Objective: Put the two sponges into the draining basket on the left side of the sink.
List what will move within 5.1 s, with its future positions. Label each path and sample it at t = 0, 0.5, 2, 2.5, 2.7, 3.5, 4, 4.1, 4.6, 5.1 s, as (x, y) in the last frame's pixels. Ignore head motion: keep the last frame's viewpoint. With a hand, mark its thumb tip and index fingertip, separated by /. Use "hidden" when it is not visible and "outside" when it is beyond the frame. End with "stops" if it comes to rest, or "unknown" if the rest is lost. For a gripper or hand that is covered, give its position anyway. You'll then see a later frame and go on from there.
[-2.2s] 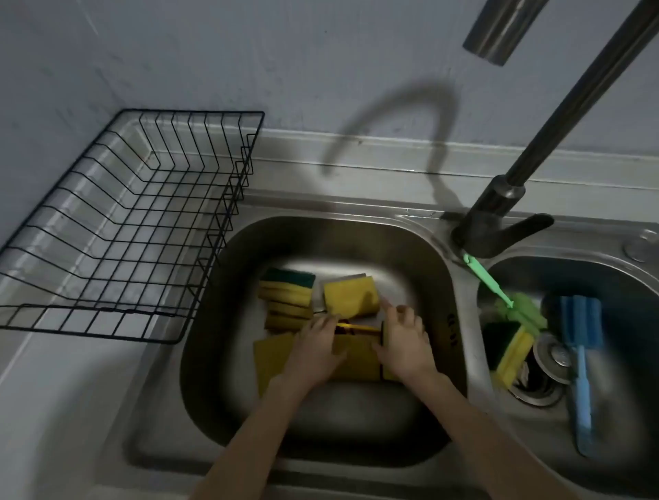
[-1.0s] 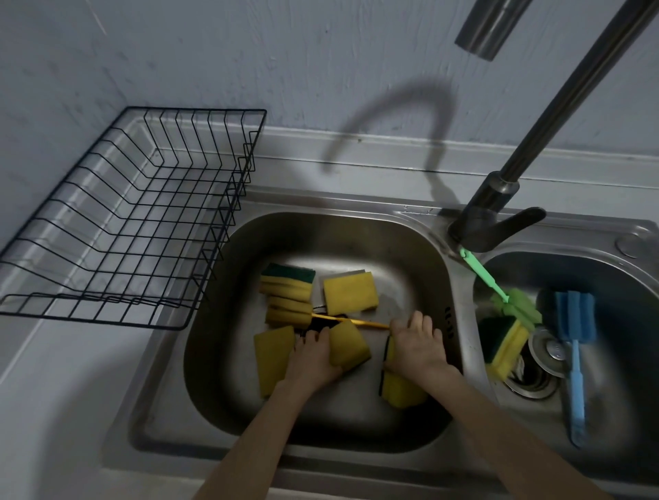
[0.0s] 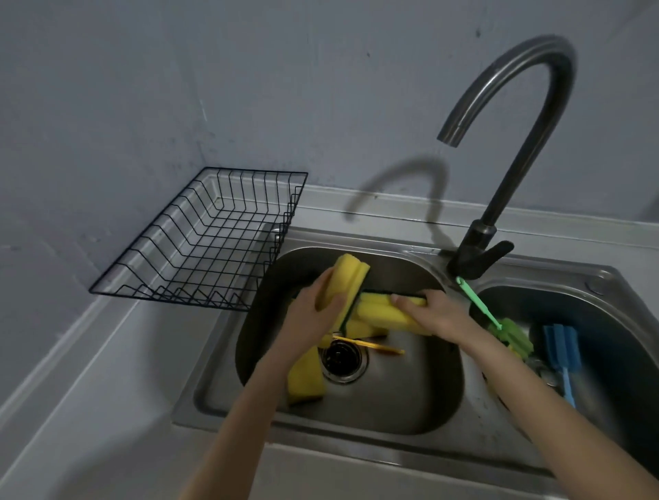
yellow and green sponge: (345, 289) (241, 247) (189, 236) (196, 231) (211, 222) stops
yellow and green sponge: (392, 311) (324, 261) (227, 210) (227, 209) (230, 203) stops
left hand: (347, 292)/(333, 262) (223, 250)/(231, 230) (169, 228)/(175, 217) (173, 219)/(184, 212) (192, 214)/(201, 208) (206, 230)/(206, 220) (201, 225)/(209, 222) (196, 222)/(205, 217) (261, 213)/(266, 208) (339, 279)/(337, 269)
right hand: (392, 293)/(406, 302) (322, 240)/(330, 243) (220, 214)/(229, 195) (213, 200)/(222, 183) (201, 200)/(212, 191) (209, 230)/(204, 208) (210, 227)/(203, 204) (212, 221)/(205, 197) (291, 210)/(288, 183) (360, 274)/(355, 249)

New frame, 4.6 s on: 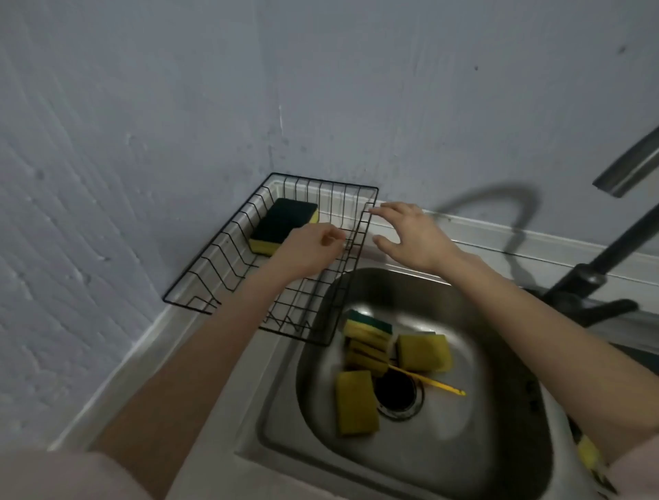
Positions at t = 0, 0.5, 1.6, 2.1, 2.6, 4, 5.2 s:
yellow and green sponge: (356, 402) (356, 402) (356, 410) (373, 424) (398, 368) (216, 269) (218, 277)
yellow and green sponge: (423, 353) (423, 353) (413, 350) (413, 340) (437, 311) (283, 238) (259, 259)
left hand: (344, 238)/(346, 231) (417, 317)/(411, 303) (368, 388)/(343, 366) (384, 402)/(364, 391) (399, 356)/(381, 331) (208, 270)/(179, 241) (216, 281)/(186, 254)
right hand: (372, 236)/(369, 205) (436, 310)/(429, 279) (417, 360)/(412, 324) (419, 358)/(428, 317) (436, 325)/(440, 277) (280, 242)/(296, 213) (263, 272)/(276, 243)

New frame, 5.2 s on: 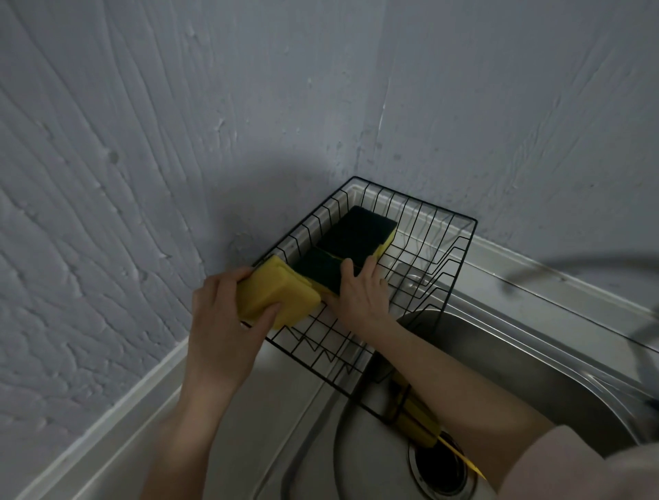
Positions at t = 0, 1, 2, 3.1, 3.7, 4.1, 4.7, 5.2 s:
yellow and green sponge: (278, 294) (309, 303) (305, 302) (297, 306) stops
yellow and green sponge: (402, 383) (402, 383) (402, 383) (402, 383) (402, 383) (421, 380) (438, 392) (492, 434)
left hand: (275, 302)/(250, 262) (314, 316)/(310, 287) (320, 315)/(309, 294) (523, 390)/(513, 358) (440, 390)/(436, 355) (424, 374)/(407, 353) (437, 377)/(423, 361) (499, 415)/(480, 389)
right hand: (324, 291)/(344, 260) (328, 310)/(317, 285) (341, 306)/(314, 282) (540, 392)/(528, 343) (467, 403)/(458, 369) (452, 399)/(448, 374) (480, 418)/(473, 395) (600, 491)/(587, 447)

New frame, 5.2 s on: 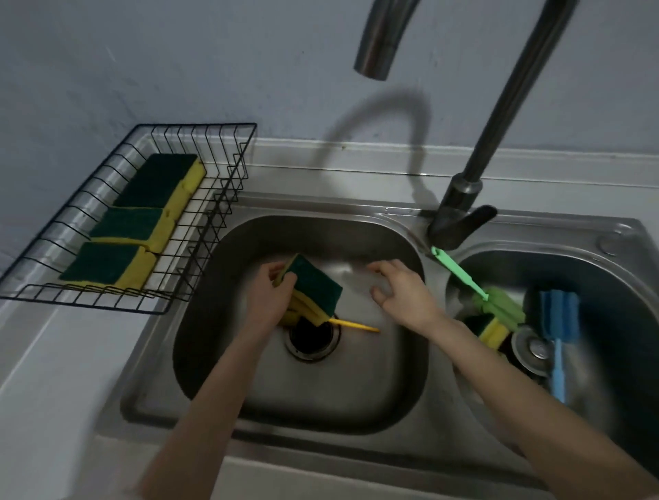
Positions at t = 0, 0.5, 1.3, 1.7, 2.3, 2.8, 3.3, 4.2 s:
yellow and green sponge: (311, 290) (353, 305) (362, 313) (355, 313) (303, 305) (136, 266) (77, 226) (115, 198)
yellow and green sponge: (489, 332) (489, 332) (469, 363) (465, 336) (437, 293) (263, 242) (160, 178) (147, 152)
left hand: (290, 271)/(283, 260) (339, 291)/(328, 279) (351, 296)/(338, 288) (339, 300)/(327, 289) (267, 292)/(261, 276) (53, 263)/(70, 247) outside/(19, 209) (72, 190)/(66, 176)
right hand: (372, 288)/(365, 264) (469, 317)/(458, 292) (484, 360)/(452, 322) (471, 358)/(465, 296) (434, 318)/(437, 248) (258, 266)/(262, 196) (153, 197)/(158, 138) (144, 163)/(152, 127)

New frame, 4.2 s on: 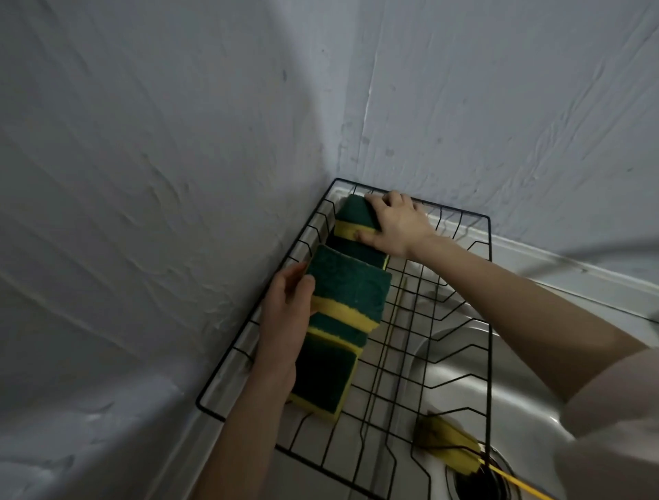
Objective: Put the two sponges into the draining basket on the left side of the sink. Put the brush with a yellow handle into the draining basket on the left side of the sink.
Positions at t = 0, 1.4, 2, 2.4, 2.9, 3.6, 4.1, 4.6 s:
yellow and green sponge: (347, 289) (352, 261) (343, 259) (348, 256) stops
yellow-handled sponge brush: (486, 465) (486, 465) (486, 465) (486, 465) (486, 465) (486, 465) (493, 463) (511, 477)
left hand: (309, 271)/(315, 257) (311, 277)/(322, 261) (342, 321)/(336, 290) (356, 326)/(347, 288) (514, 435)/(503, 368) outside/(550, 445) (478, 474)/(479, 424) (473, 487)/(480, 455)
right hand: (355, 233)/(367, 191) (360, 280)/(353, 226) (352, 273)/(347, 230) (390, 280)/(386, 232) (543, 401)/(535, 327) (606, 499)/(579, 445) (547, 496)/(528, 467) (562, 493)/(550, 482)

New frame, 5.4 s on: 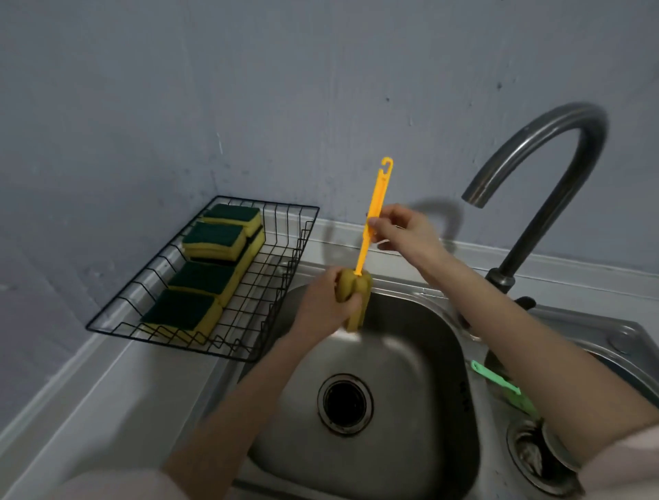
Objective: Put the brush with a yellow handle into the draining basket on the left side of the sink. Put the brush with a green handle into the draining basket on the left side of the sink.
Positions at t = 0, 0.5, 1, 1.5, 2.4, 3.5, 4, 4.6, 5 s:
yellow-handled sponge brush: (366, 247) (284, 162) (262, 201) (256, 213) (262, 218) stops
green-handled sponge brush: (514, 390) (514, 390) hidden hidden hidden (509, 386) (499, 383) (487, 347) (380, 316)
left hand: (358, 294)/(351, 274) (290, 203)/(279, 189) (277, 225)/(272, 223) (276, 239)/(274, 241) (323, 276)/(323, 262) (530, 401)/(510, 398) (503, 384)/(521, 392) (484, 342)/(500, 353) (377, 313)/(375, 315)
right hand: (370, 221)/(369, 219) (283, 190)/(282, 174) (275, 222)/(270, 214) (276, 229)/(271, 231) (376, 293)/(368, 270) (549, 402)/(536, 376) (534, 405)/(524, 377) (527, 386)/(522, 348) (423, 355)/(421, 314)

